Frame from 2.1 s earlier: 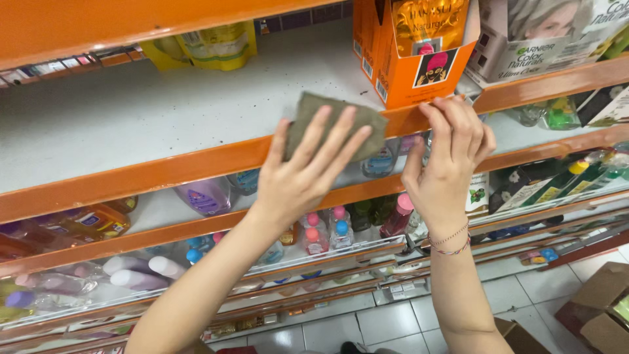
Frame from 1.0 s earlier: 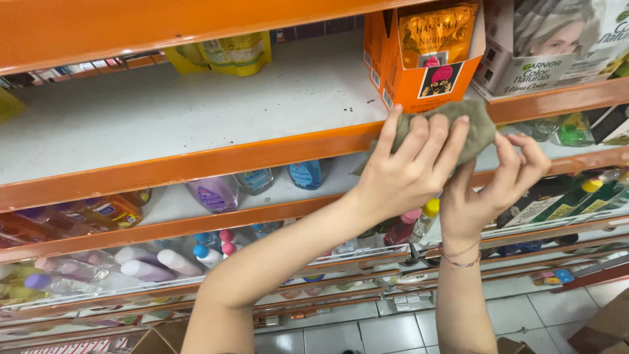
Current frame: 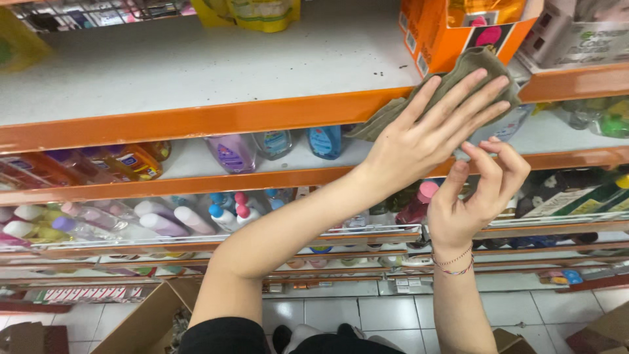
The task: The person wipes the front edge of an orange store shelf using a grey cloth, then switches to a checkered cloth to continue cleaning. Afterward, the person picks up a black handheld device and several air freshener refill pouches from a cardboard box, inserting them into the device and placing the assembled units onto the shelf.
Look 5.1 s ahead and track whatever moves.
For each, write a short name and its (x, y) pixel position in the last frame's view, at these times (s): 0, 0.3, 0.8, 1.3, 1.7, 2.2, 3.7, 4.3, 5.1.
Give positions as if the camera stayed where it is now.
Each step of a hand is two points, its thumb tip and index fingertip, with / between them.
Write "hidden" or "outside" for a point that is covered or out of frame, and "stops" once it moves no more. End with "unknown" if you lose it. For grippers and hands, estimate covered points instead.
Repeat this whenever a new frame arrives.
grey-green cloth: (452, 98) (365, 103) (255, 114) (120, 115) (185, 114) (121, 129) outside (14, 115) outside
left hand: (454, 132)/(495, 99) (367, 135)/(399, 105) (271, 138)/(289, 110) (137, 147)/(131, 99) (204, 136)/(203, 106) (131, 152)/(128, 120) (12, 142)/outside (24, 128)/(9, 103) outside
right hand: (459, 156)/(464, 149) (396, 157)/(402, 144) (338, 155)/(341, 139) (273, 146)/(277, 127) (208, 137)/(205, 113) (137, 159)/(126, 129) (99, 132)/(74, 115) (111, 135)/(89, 126) (80, 138)/(59, 126)

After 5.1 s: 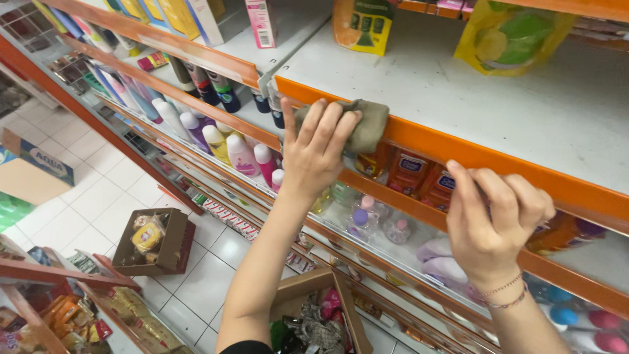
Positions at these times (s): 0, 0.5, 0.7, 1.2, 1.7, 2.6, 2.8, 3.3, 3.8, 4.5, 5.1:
grey-green cloth: (346, 125) (535, 199) (623, 236) outside hidden outside outside outside outside outside outside
left hand: (339, 129)/(355, 108) (517, 216)/(553, 182) (597, 246)/outside outside unknown
right hand: (457, 181)/(455, 164) (569, 252)/(599, 233) outside outside unknown

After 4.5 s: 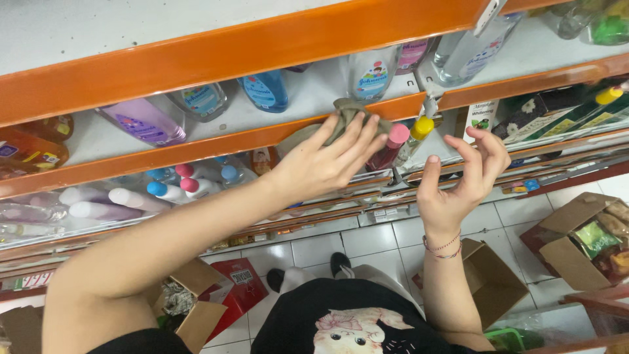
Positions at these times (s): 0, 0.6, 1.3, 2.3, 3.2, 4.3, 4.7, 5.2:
grey-green cloth: (334, 130) (355, 118) (331, 118) (284, 127) (361, 133) (271, 146) (203, 155) (117, 173)
left hand: (357, 156)/(381, 130) (364, 146)/(398, 116) (336, 147)/(367, 117) (300, 154)/(324, 130) (371, 156)/(378, 120) (273, 159)/(297, 138) (214, 169)/(235, 144) (141, 187)/(155, 166)
right hand: (434, 157)/(444, 144) (419, 152)/(427, 135) (381, 142)/(397, 122) (400, 135)/(410, 103) (407, 165)/(417, 133) (330, 174)/(338, 148) (278, 172)/(280, 148) (200, 190)/(190, 170)

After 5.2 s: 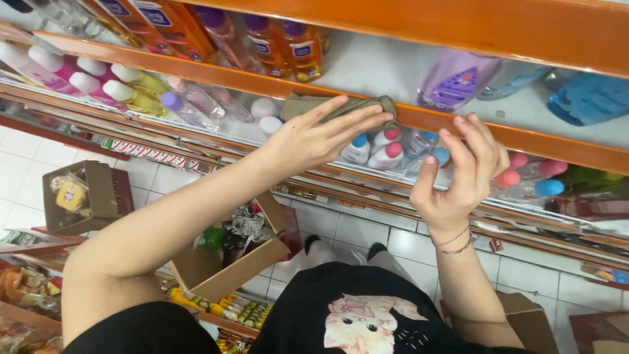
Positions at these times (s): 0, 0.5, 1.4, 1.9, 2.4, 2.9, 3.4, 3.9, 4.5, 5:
grey-green cloth: (336, 111) (251, 101) (187, 81) (109, 57) (127, 67) (109, 58) (183, 70) (130, 65) (176, 81) (240, 101)
left hand: (346, 132)/(386, 115) (260, 122)/(283, 96) (213, 114)/(169, 65) (108, 55)/(60, 42) (140, 63)/(92, 57) (145, 70)/(73, 46) (199, 95)/(189, 60) (147, 89)/(134, 64) (184, 101)/(175, 75) (251, 120)/(250, 90)
right hand: (431, 156)/(442, 132) (360, 144)/(362, 124) (240, 118)/(232, 100) (222, 110)/(208, 93) (200, 106)/(187, 91) (210, 107)/(193, 87) (237, 111)/(223, 88) (239, 123)/(221, 92) (229, 125)/(211, 94) (281, 130)/(266, 106)

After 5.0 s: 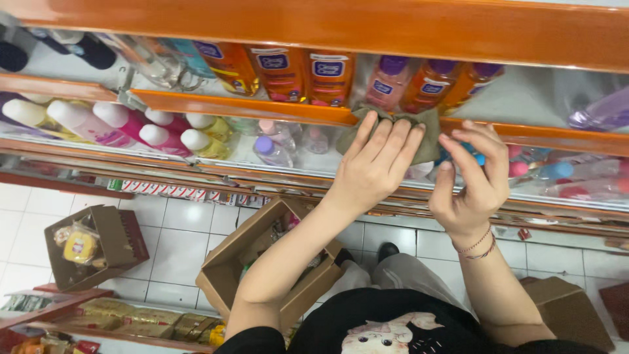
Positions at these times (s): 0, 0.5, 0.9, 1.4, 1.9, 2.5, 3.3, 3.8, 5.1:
grey-green cloth: (395, 136) (521, 140) outside (405, 337) (285, 264) (284, 235) hidden hidden hidden
black-and-white checkered cloth: (277, 245) (277, 245) (277, 245) (277, 245) (277, 245) (279, 229) (223, 299) (299, 332) outside
left hand: (405, 154)/(416, 124) (478, 158)/(502, 123) (524, 202)/(576, 170) (414, 291)/(364, 284) (302, 265)/(292, 260) (318, 218)/(315, 219) (272, 275)/(263, 279) (301, 306)/(290, 300) (325, 307)/(312, 262)
right hand: (448, 163)/(443, 140) (536, 159)/(536, 140) (587, 208)/(606, 184) (418, 276)/(388, 236) (291, 237)/(294, 230) (301, 224)/(304, 217) (288, 264)/(266, 237) (315, 226)/(305, 238) (334, 264)/(332, 245)

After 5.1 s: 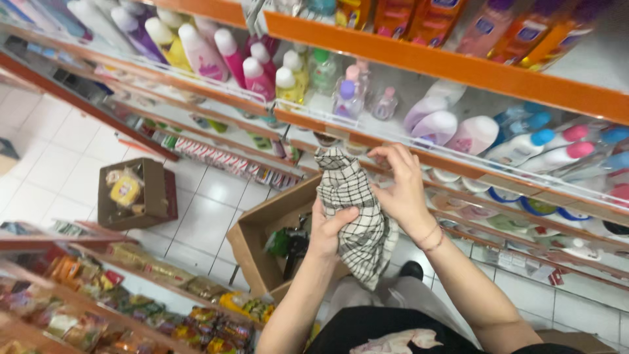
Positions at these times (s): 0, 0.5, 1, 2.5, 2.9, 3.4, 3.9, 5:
black-and-white checkered cloth: (356, 216) outside outside outside outside hidden hidden hidden
right hand: (369, 182)/(373, 157) outside unknown

